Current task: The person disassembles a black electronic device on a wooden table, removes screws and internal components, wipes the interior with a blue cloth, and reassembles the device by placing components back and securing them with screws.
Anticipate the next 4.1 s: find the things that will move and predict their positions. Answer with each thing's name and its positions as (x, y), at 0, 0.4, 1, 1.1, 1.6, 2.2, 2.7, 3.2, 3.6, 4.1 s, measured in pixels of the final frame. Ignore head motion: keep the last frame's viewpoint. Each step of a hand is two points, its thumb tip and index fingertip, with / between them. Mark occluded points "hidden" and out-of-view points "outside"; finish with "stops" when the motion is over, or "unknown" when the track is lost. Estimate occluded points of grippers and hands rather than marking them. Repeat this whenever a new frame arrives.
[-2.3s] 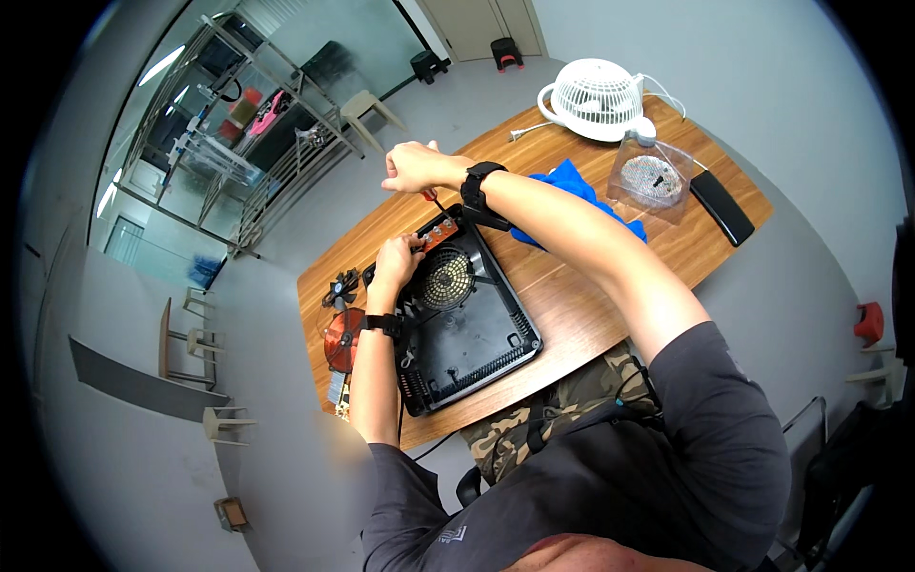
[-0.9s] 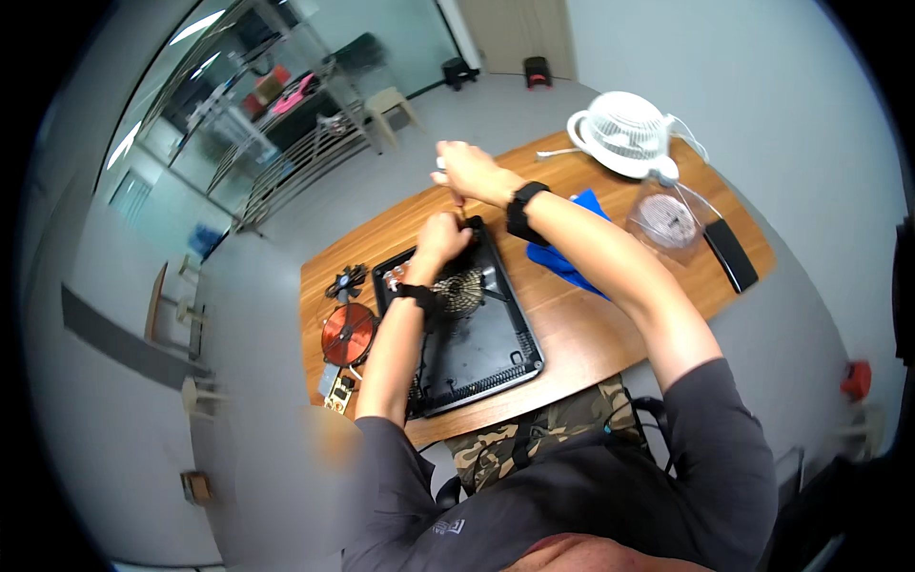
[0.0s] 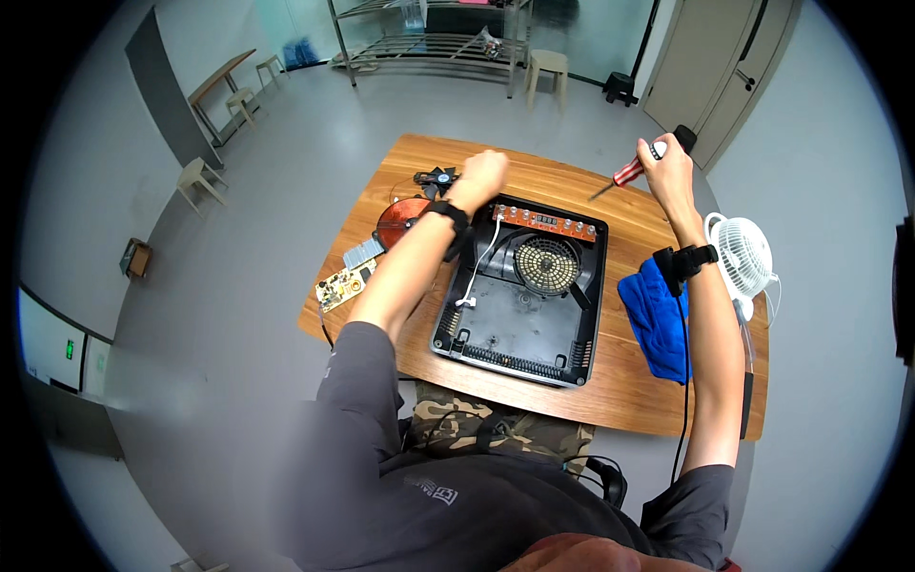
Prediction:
red and white screwdriver: (629, 172) (643, 278) (620, 302) stops
long orange control circuit board: (545, 222) (545, 222) (549, 226) (550, 227) (552, 222) (491, 116) (459, 169) stops
left hand: (497, 176)/(495, 177) (464, 210)/(462, 204) (520, 225)/(529, 207) (523, 233)/(535, 212) (530, 226)/(534, 212) (457, 133)/(464, 115) (432, 175)/(440, 162) (433, 185)/(442, 169) (469, 224)/(471, 194) (495, 320)/(498, 288)
right hand: (640, 143)/(657, 150) (641, 241)/(657, 240) (614, 264)/(632, 257) (613, 264)/(630, 258) (614, 262)/(626, 258) (610, 263)/(624, 259) (611, 266)/(622, 262) (610, 266)/(622, 262) (607, 264)/(622, 258) (635, 269)/(650, 259)

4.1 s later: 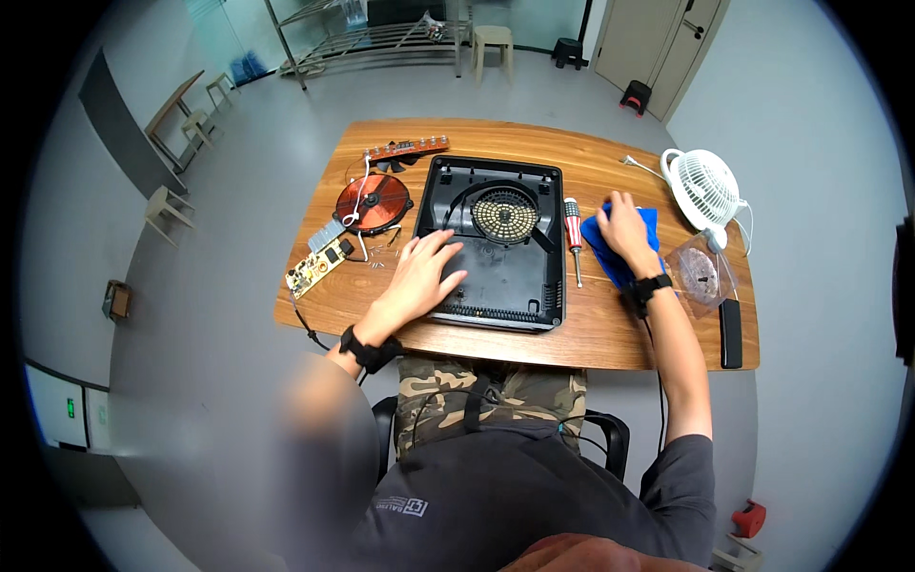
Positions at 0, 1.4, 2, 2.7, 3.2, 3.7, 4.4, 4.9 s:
blue cloth: (618, 246) (517, 185) (520, 184) (526, 188) (525, 187) (519, 186) (523, 191) (513, 197)
left hand: (461, 278)/(459, 245) (474, 294)/(472, 261) (472, 296)/(471, 263) (468, 292)/(469, 261) stops
right hand: (598, 212)/(611, 200) (526, 201)/(523, 169) (528, 200)/(517, 170) (525, 194)/(516, 170) (527, 192)/(518, 169) (522, 193)/(519, 166) (529, 187)/(519, 163) (517, 179)/(508, 156)

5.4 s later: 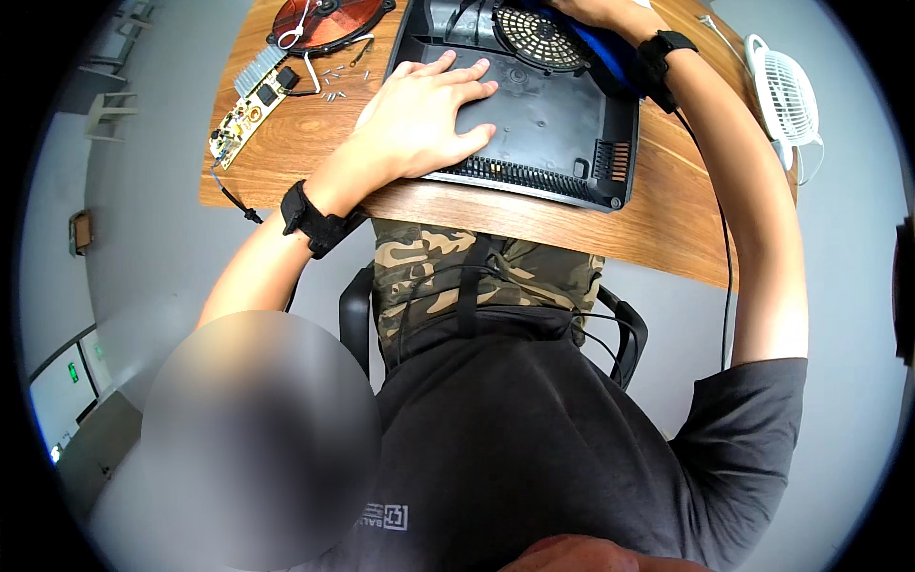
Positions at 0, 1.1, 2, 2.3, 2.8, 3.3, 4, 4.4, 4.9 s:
blue cloth: (603, 46) (540, 15) outside outside outside outside (446, 2) outside (442, 10)
right hand: outside outside outside outside outside outside (420, 40)/(411, 12) (431, 27)/outside (423, 45)/(409, 17)

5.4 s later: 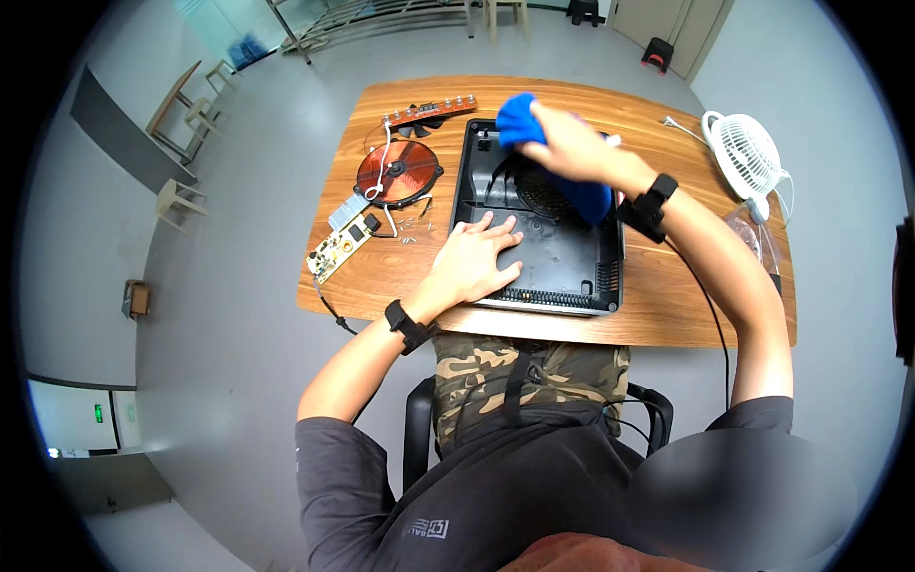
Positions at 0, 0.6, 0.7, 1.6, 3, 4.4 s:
blue cloth: (552, 154) (526, 188) (528, 184) (517, 197) (500, 262) (516, 265)
left hand: (516, 268)/(515, 236) (515, 268)/(515, 237) (515, 267)/(515, 236) (463, 203)/(452, 186) (470, 192)/(459, 186) (469, 191)/(459, 185)
right hand: (517, 153)/(527, 127) (525, 224)/(513, 189) (527, 220)/(513, 187) (510, 230)/(489, 202) (483, 306)/(461, 277) (495, 311)/(485, 278)

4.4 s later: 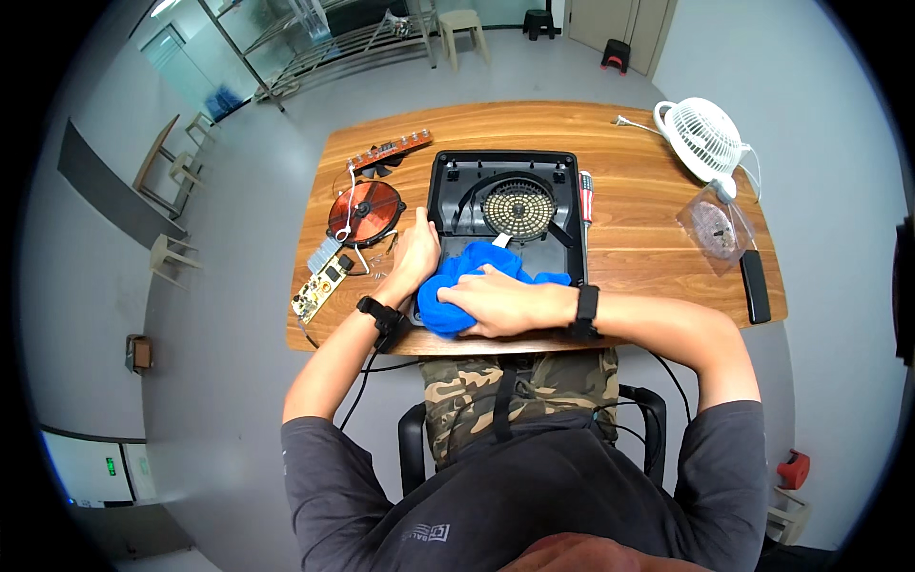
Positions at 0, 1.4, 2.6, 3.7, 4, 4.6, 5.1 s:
blue cloth: (479, 286) (507, 274) (520, 276) (634, 182) (611, 189) (607, 182) (530, 122)
black plastic cooker casing: (503, 240) (503, 240) (503, 240) (503, 240) (504, 244) (500, 235) (474, 192)
left hand: (432, 222)/(422, 218) (434, 221)/(426, 216) (434, 221)/(424, 219) (587, 265)/(556, 222) (597, 266)/(559, 222) (586, 237)/(553, 222) (486, 145)/(489, 153)
right hand: (465, 332)/(452, 302) (520, 337)/(505, 284) (532, 348)/(535, 274) (621, 184)/(640, 164) (599, 195)/(621, 169) (593, 184)/(616, 161) (514, 132)/(542, 99)

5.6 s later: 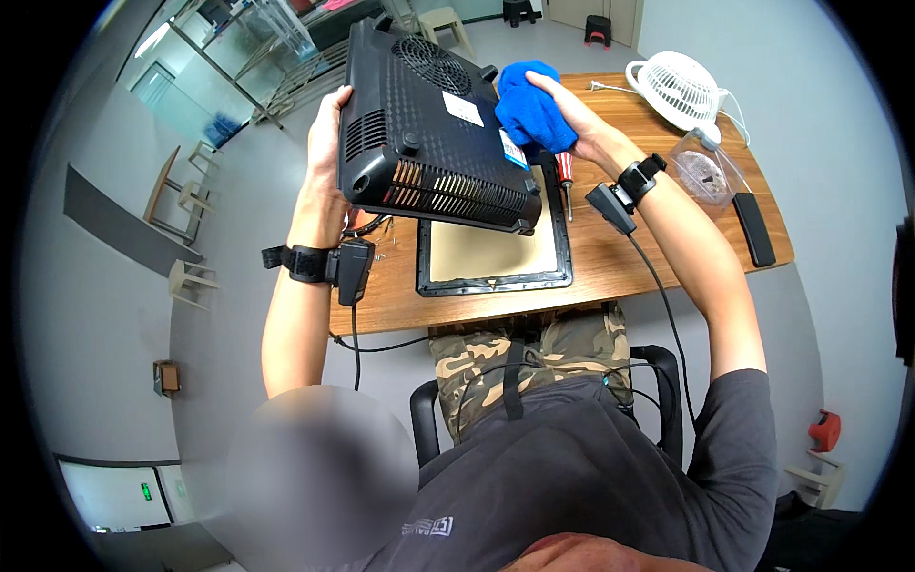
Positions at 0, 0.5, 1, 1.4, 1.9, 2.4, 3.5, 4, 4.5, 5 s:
blue cloth: (532, 107) (547, 114) (555, 136) (546, 149) (536, 167) (501, 135) (502, 140) (501, 174) (456, 153) (456, 163)
black plastic cooker casing: (436, 129) (456, 142) (485, 180) (484, 180) (481, 204) (475, 202) (473, 213) stops
left hand: (345, 91)/(373, 93) (359, 131)/(383, 126) (443, 175)/(426, 181) (433, 171)/(428, 180) (438, 195)/(417, 187) (443, 200)/(409, 191) (464, 222)/(421, 192) (470, 226)/(428, 193) (471, 225)/(428, 192) unknown
right hand: (528, 73)/(508, 90) (544, 83)/(527, 95) (536, 132)/(564, 112) unknown

